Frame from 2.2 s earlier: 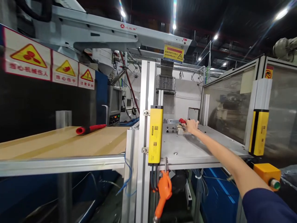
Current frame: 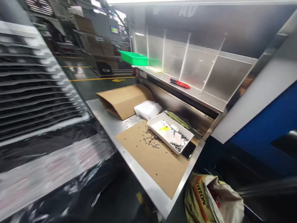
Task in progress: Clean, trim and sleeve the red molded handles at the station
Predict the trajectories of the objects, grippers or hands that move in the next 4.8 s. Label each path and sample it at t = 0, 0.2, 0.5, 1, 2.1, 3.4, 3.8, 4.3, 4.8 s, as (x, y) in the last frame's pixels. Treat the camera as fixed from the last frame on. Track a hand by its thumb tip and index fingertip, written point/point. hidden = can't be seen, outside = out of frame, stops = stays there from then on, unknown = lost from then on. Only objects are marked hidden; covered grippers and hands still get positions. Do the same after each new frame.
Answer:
red molded handle with black grip: hidden hidden hidden (132, 156) (130, 138) (138, 130) (139, 133) (139, 129) (139, 110)

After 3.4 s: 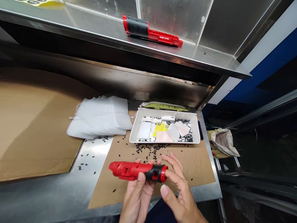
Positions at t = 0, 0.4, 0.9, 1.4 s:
red molded handle with black grip: (138, 172) (143, 172) (139, 169) (112, 147)
left hand: (142, 171)/(138, 159) (144, 170)/(140, 157) (140, 167)/(137, 153) (126, 154)/(117, 135)
right hand: (161, 187)/(154, 176) (157, 199)/(152, 184) (178, 180)/(173, 175) (171, 159)/(167, 152)

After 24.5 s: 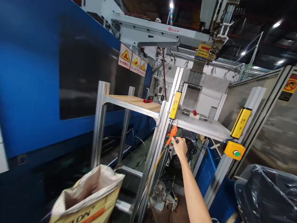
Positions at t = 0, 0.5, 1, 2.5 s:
orange air blow gun: (172, 134) (187, 124) outside outside
right hand: (174, 139)/(177, 139) (186, 126)/(186, 126) outside outside

